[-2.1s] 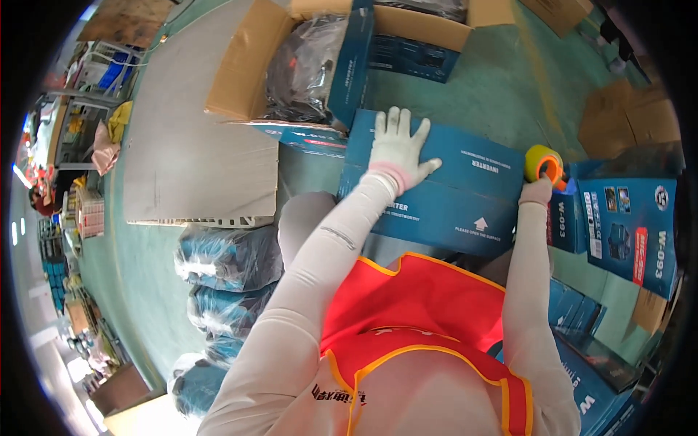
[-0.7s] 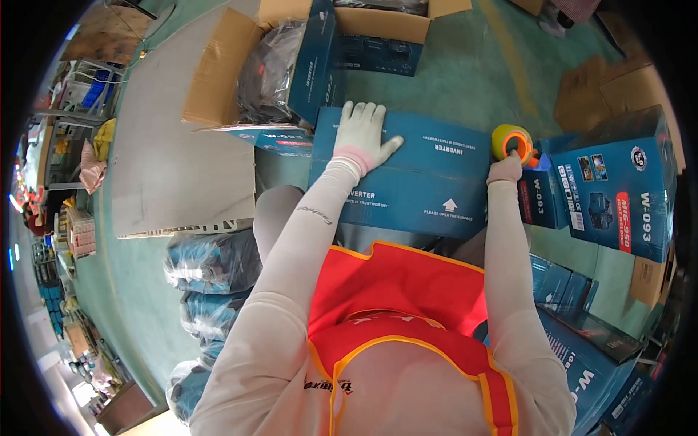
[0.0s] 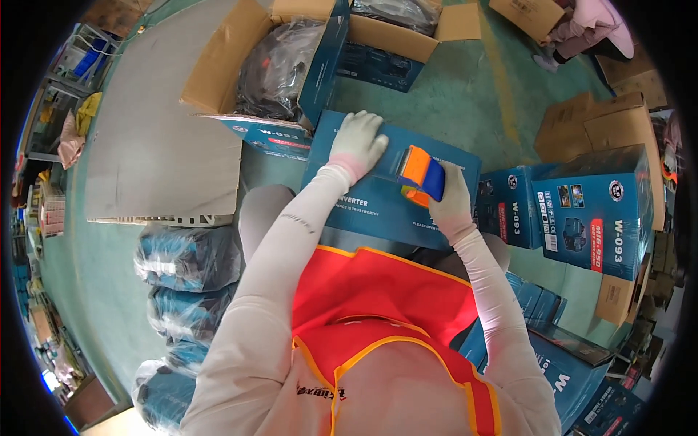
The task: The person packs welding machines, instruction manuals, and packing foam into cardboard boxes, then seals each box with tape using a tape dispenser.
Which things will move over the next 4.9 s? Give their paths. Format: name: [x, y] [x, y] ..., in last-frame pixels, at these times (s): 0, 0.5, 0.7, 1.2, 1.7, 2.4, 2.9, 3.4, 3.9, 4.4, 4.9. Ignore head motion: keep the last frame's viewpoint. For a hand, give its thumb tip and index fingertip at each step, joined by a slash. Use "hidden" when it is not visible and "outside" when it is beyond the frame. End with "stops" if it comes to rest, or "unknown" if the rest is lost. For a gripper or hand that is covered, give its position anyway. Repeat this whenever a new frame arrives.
teal welder carton with closed flaps: [390, 183] [393, 180] [397, 181] [384, 181] [384, 181] [384, 181] [398, 185] [395, 186] [395, 185] [395, 184] [422, 190]
orange and blue tape dispenser: [422, 177] [425, 176] [426, 176] [421, 176] [404, 174] [409, 182] [402, 178] [396, 170] [394, 168] [411, 180] [536, 227]
left hand: [386, 134]/[379, 118] [306, 156]/[327, 165] [328, 151]/[322, 142] [398, 157]/[403, 161] [255, 139]/[256, 143] [300, 156]/[294, 163] [295, 173]/[291, 173] [377, 121]/[376, 106] [376, 118]/[373, 115] [389, 120]/[380, 113] [491, 183]/[471, 188]
right hand: [427, 185]/[438, 164] [435, 185]/[441, 161] [430, 187]/[441, 164] [435, 189]/[437, 162] [425, 185]/[424, 156] [432, 190]/[428, 163] [428, 190]/[427, 164] [420, 178]/[424, 159] [420, 176]/[422, 159] [435, 185]/[413, 162] [545, 232]/[537, 214]

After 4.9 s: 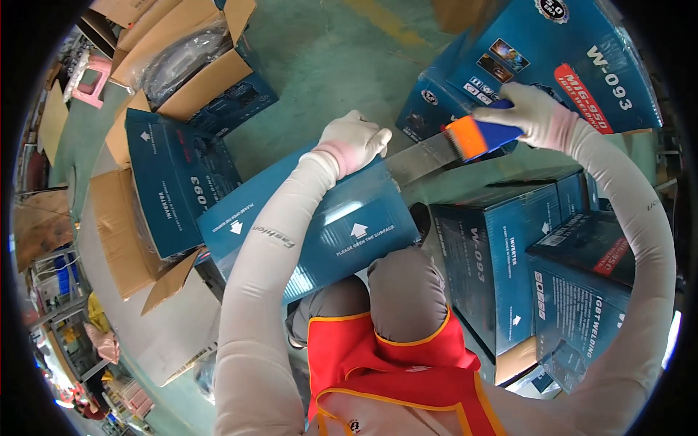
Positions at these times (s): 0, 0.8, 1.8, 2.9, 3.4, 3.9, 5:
teal welder carton with closed flaps: [311, 223] [306, 219] [306, 219] [311, 214] [309, 205] [318, 190] [311, 147]
orange and blue tape dispenser: [483, 133] [417, 166] [437, 128] [407, 105] [384, 84] [414, 173] [524, 310]
left hand: [390, 132]/[379, 150] [415, 190]/[396, 186] [417, 227]/[420, 208] [238, 251]/[254, 243] [271, 253]/[297, 238] [300, 246]/[326, 229] [310, 224]/[316, 198]
right hand: [501, 128]/[470, 120] [424, 159]/[407, 160] [443, 131]/[453, 101] [411, 108]/[404, 105] [378, 89]/[386, 80] [413, 184]/[432, 150] [523, 326]/[543, 303]

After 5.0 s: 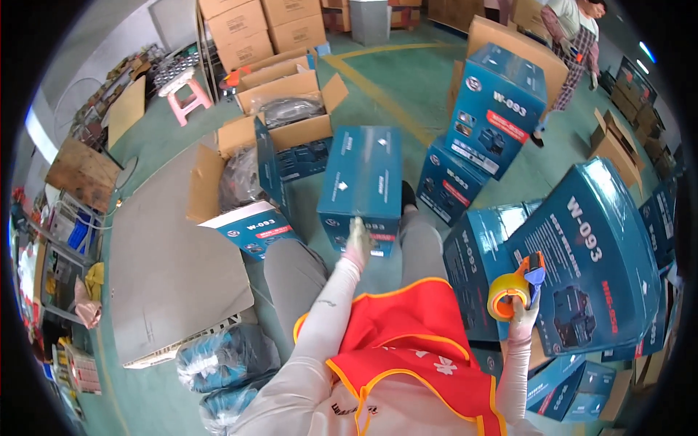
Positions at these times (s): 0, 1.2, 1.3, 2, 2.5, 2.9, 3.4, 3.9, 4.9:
teal welder carton with closed flaps: [363, 187] [385, 112] stops
orange and blue tape dispenser: [515, 289] [480, 262] [477, 266] [486, 269] [487, 227] [486, 228] [482, 220] [476, 209] [476, 209]
open teal welder carton: [242, 194] [242, 194] [242, 194] [242, 194] [242, 194] [253, 187] [257, 193] [252, 195] [292, 178]
left hand: [358, 217]/[361, 214] [315, 222]/[315, 225] [312, 226]/[312, 228] [323, 238]/[320, 236] [313, 239]/[305, 236] [272, 215]/[255, 209] [212, 222]/[218, 221] [205, 236]/[217, 227] [317, 239]/[313, 234]
right hand: [516, 297]/[529, 278] [482, 273]/[495, 250] [479, 276]/[492, 250] [486, 270]/[498, 262] [490, 226]/[494, 222] [494, 231]/[500, 225] [458, 208]/[462, 186] [320, 242]/[314, 222] [332, 171]/[337, 165]

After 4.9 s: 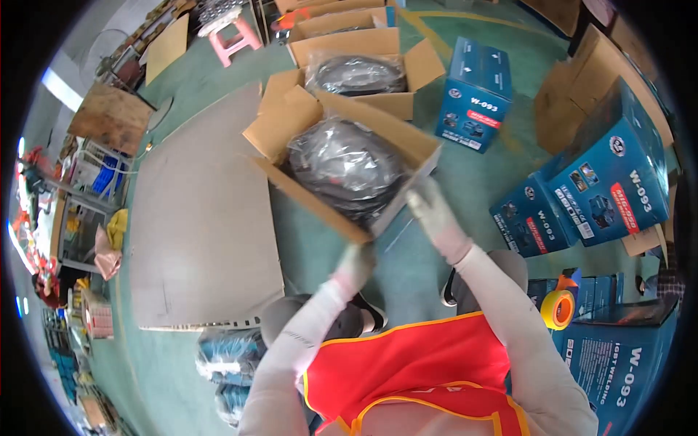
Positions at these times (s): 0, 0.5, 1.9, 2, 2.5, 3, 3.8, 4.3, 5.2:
open teal welder carton: [345, 166] [361, 163] [400, 238] [403, 241] [407, 234] stops
bagged coiled black torch hose: [345, 166] [345, 166] [345, 166] [345, 166] [408, 230] [405, 253] [394, 270] [412, 264] [294, 214]
bagged black cable with clamp: hidden hidden hidden hidden hidden [429, 224] [396, 232] [422, 265] [319, 215]
left hand: [364, 243]/[360, 237] [431, 237]/[437, 229] [409, 304]/[404, 299] [422, 317]/[408, 308] [385, 251]/[378, 231] [371, 257]/[375, 212] [378, 322]/[386, 306] [384, 328]/[405, 279] [261, 254]/[251, 243]
right hand: [410, 196]/[414, 180] [414, 221]/[410, 194] [488, 280]/[472, 268] [494, 286]/[475, 276] [439, 196]/[448, 183] [447, 293]/[449, 273] [423, 231]/[422, 204] [444, 316]/[436, 291] [443, 249]/[441, 236]

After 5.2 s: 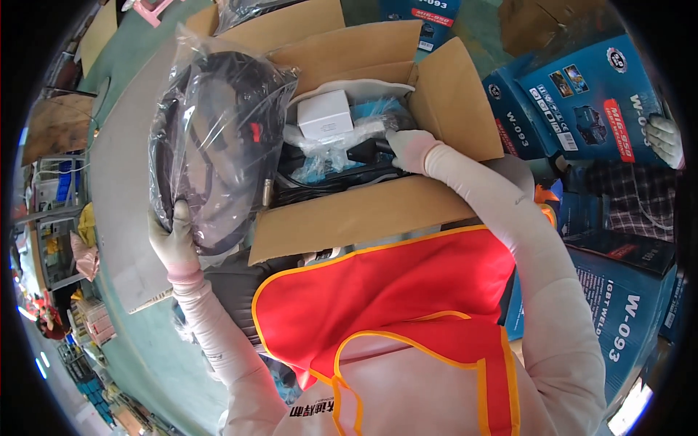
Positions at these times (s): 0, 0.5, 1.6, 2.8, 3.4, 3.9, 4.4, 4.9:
bagged coiled black torch hose: [218, 147] [223, 145] [281, 137] [275, 136] [284, 141] [271, 133] [256, 133] [261, 162]
bagged black cable with clamp: [234, 142] [232, 139] [287, 133] [280, 133] [289, 136] [274, 133] [261, 130] [277, 143]
black plastic handle: [373, 150] [355, 170] [428, 82] [357, 133] [360, 129] [435, 133] hidden hidden
black wire brush hammer: hidden hidden [385, 112] [360, 148] [364, 139] [432, 144] hidden hidden
left hand: [178, 201]/[172, 193] [184, 188]/[180, 180] [324, 136]/[313, 136] [322, 121]/[332, 145] [337, 115]/[339, 105] [267, 113]/[261, 72] [224, 131]/[216, 127] [301, 208]/[291, 191]
right hand: [398, 158]/[396, 144] [369, 173]/[356, 158] [407, 104]/[396, 92] [374, 174]/[361, 145] [398, 152]/[380, 127] [453, 122]/[443, 121] [433, 149]/[429, 146] [441, 135]/[436, 136]

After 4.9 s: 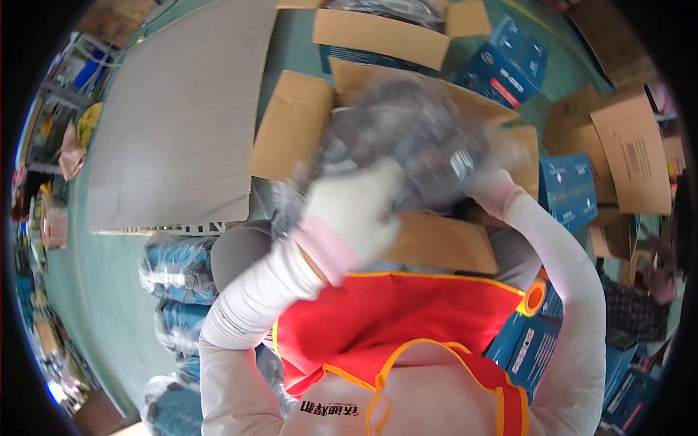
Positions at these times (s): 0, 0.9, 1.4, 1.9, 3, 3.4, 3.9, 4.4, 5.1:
bagged coiled black torch hose: [393, 147] [403, 216] [379, 237] [358, 256] [409, 228] [406, 235] [399, 227] [402, 216] [402, 216]
bagged black cable with clamp: [406, 140] [409, 205] [382, 218] [363, 236] [410, 218] [411, 223] [412, 215] [403, 198] [403, 198]
black plastic handle: hidden [406, 152] [399, 170] [380, 170] hidden hidden hidden hidden hidden
left hand: [386, 206]/[387, 186] [400, 257]/[408, 227] [337, 144]/[340, 166] [309, 159]/[312, 179] [395, 202]/[380, 184] [407, 224]/[393, 196] [419, 243]/[399, 220] [347, 179]/[336, 168] [376, 175]/[344, 143]
right hand: [479, 193]/[474, 192] [437, 162]/[438, 158] [422, 179]/[422, 174] [410, 175]/[414, 177] [328, 165]/[332, 156] [325, 165]/[323, 158] [334, 174]/[336, 158] [365, 151]/[362, 130] [412, 134]/[411, 109]

